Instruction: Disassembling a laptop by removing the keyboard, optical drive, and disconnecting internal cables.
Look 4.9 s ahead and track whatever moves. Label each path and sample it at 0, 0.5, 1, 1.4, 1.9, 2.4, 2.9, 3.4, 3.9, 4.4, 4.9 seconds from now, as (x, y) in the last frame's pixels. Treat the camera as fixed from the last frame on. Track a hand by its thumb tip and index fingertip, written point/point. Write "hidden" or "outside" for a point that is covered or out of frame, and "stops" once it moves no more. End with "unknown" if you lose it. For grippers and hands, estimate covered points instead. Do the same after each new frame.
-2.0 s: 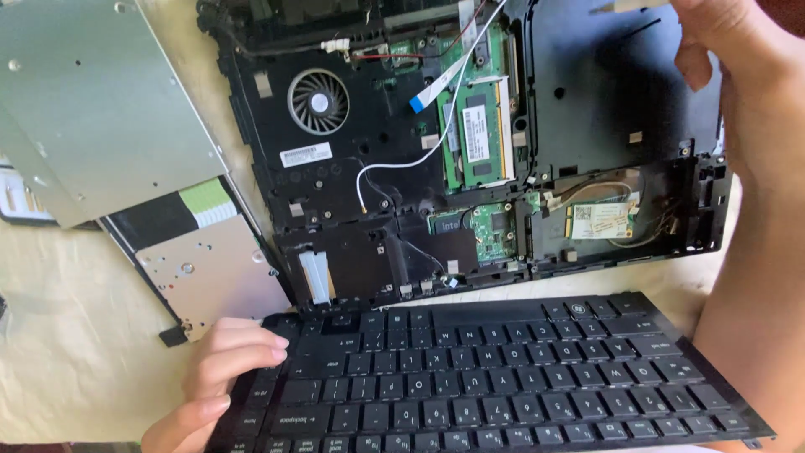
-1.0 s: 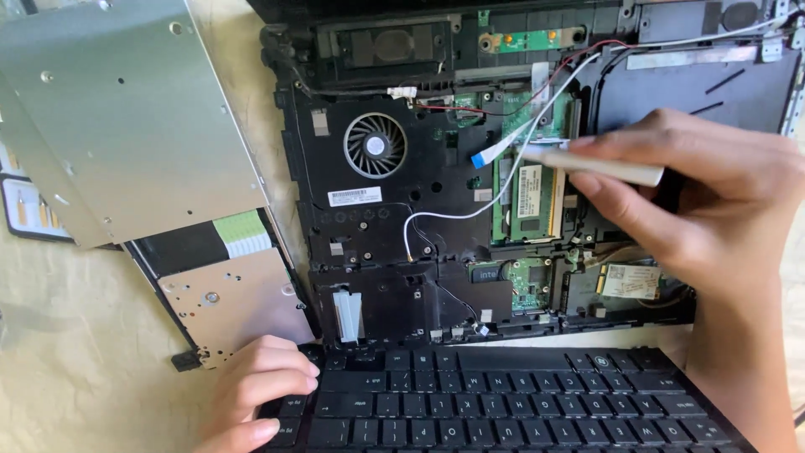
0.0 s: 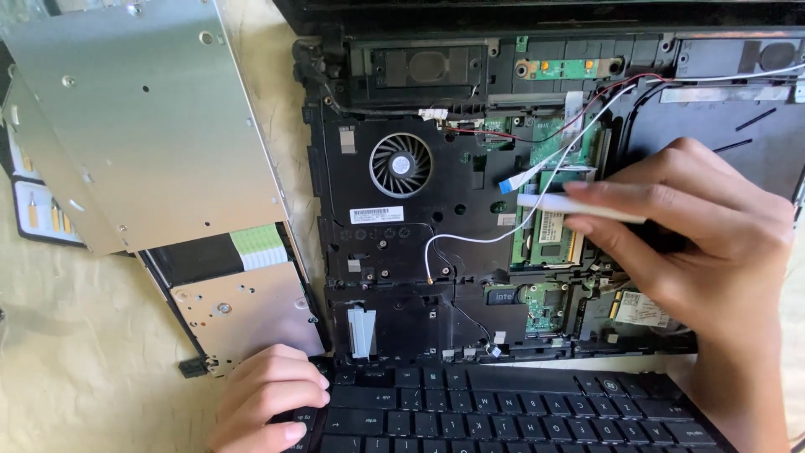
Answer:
white precision screwdriver: (579, 208) (577, 215) (564, 244) (581, 242) (613, 229) (588, 221) (576, 237) (584, 229) (584, 243) (582, 243) (608, 231)
black laptop keyboard with silver backing: (509, 422) (508, 415) (507, 395) (506, 406) (517, 421) (522, 420) (518, 418) (521, 416) (515, 418) (514, 410) (503, 405)
left hand: (293, 426)/(305, 420) (308, 412)/(317, 407) (326, 389)/(330, 393) (315, 399)/(326, 389) (305, 419)/(313, 410) (305, 410)/(311, 404) (305, 411)/(315, 404) (312, 408)/(315, 403) (320, 410)/(316, 403) (326, 410)/(320, 405) (309, 397)/(307, 403)
right hand: (562, 214)/(570, 186) (564, 228)/(565, 201) (565, 257)/(552, 233) (576, 259)/(564, 229) (602, 243)/(598, 216) (584, 228)/(578, 206) (584, 254)/(571, 223) (568, 254)/(574, 221) (574, 258)/(574, 231) (574, 261)/(573, 228) (585, 257)/(596, 227)

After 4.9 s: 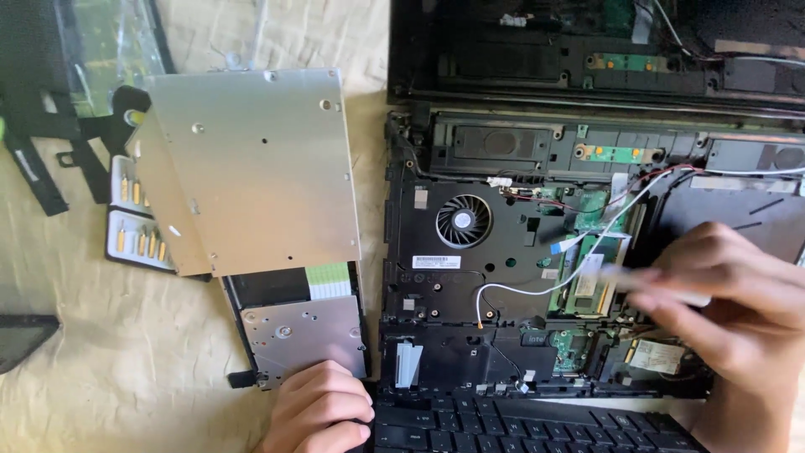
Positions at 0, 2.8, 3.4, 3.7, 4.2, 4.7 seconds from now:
white precision screwdriver: (648, 286) hidden (804, 278) outside outside (766, 437)
black laptop keyboard with silver backing: (535, 433) (585, 242) stops
silver optical drive: (274, 232) (274, 232) (422, 306) outside outside (571, 423)
left hand: (372, 418)/(369, 424) (340, 334)/(270, 293) (244, 445)/outside outside outside outside

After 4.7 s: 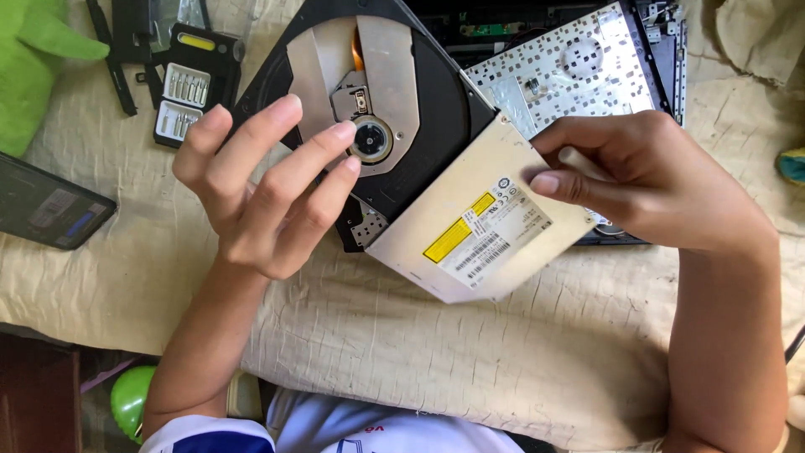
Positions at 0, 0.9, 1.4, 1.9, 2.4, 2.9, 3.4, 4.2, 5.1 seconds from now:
white precision screwdriver: (581, 164) (475, 207) hidden hidden hidden (672, 92) (555, 149) (549, 126) hidden
black laptop keyboard with silver backing: (553, 88) (553, 88) (484, 114) (492, 131) (441, 89) stops
silver optical drive: (425, 157) (369, 252) (320, 253) (318, 252) (344, 197) (455, 107) (422, 153) (427, 164) (443, 233)
left hand: (342, 146)/(350, 163) (228, 165)/(261, 141) (186, 135)/(202, 147) (201, 145)/(213, 145) (259, 153)/(247, 131) (253, 81)/(275, 146) (310, 134)/(326, 181) (329, 162)/(344, 203) (396, 312)/(405, 298)
right hand: (535, 182)/(521, 183) (452, 219)/(440, 245) (497, 124)/(521, 57) (503, 164)/(533, 95) (482, 354)/(470, 261) (614, 77)/(637, 138) (512, 135)/(521, 176) (514, 113)/(529, 162) (488, 138)/(497, 189)

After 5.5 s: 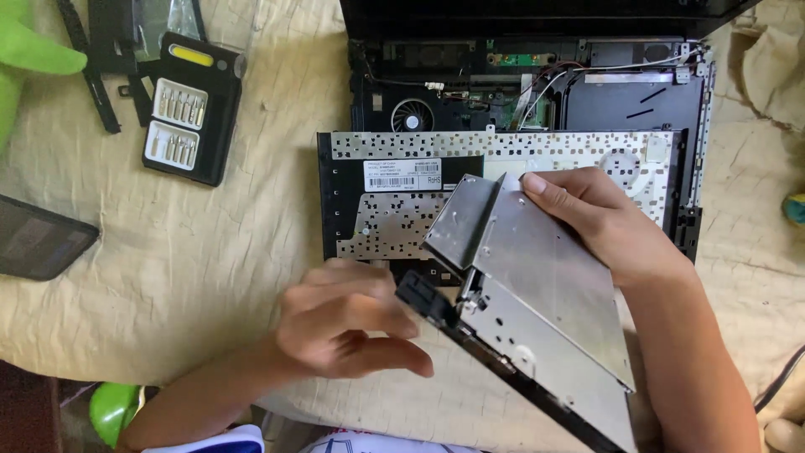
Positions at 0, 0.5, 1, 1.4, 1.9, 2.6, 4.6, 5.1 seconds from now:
silver optical drive: (528, 308) (523, 325) (541, 321) (551, 314) (551, 314) (504, 238) (475, 196) (467, 205)
left hand: (429, 371)/(409, 338) (431, 393)/(417, 337) (413, 362)/(417, 361) (399, 373)/(408, 372) (411, 349)/(421, 347) (370, 230)/(381, 203) (388, 221)/(384, 174) (389, 237)/(383, 189)
right hand: (524, 181)/(521, 231) (513, 196)/(532, 245) (565, 187)/(553, 227) (589, 156)/(591, 205) (580, 163)/(577, 202) (599, 147)/(615, 217) (573, 168)/(565, 201) (567, 174)/(559, 206)

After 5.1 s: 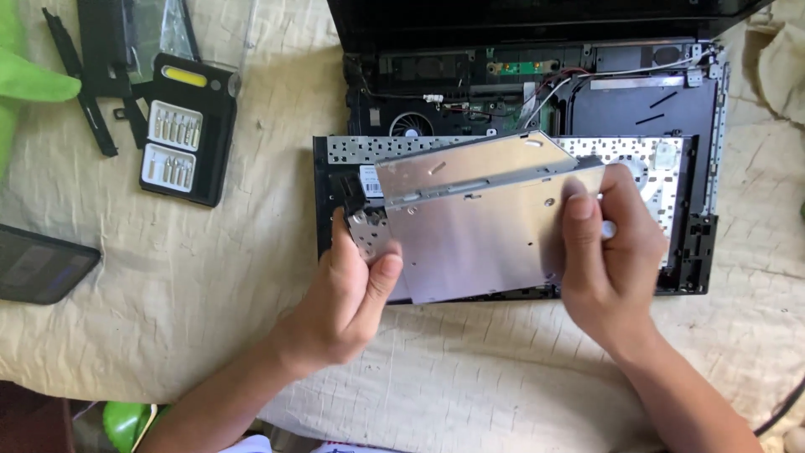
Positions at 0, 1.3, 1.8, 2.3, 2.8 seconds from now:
white precision screwdriver: (608, 229) (619, 172) (598, 183) (581, 198) (631, 213)
silver optical drive: (472, 224) (475, 222) (479, 249) (472, 265) (486, 267)
left hand: (392, 257)/(385, 206) (367, 244)/(398, 208) (379, 266)/(400, 296) (387, 292)/(387, 323) (395, 325)/(389, 342)
right hand: (577, 193)/(569, 224) (575, 147)/(560, 167) (552, 168)/(532, 140) (537, 180)/(514, 170) (582, 182)/(564, 164)

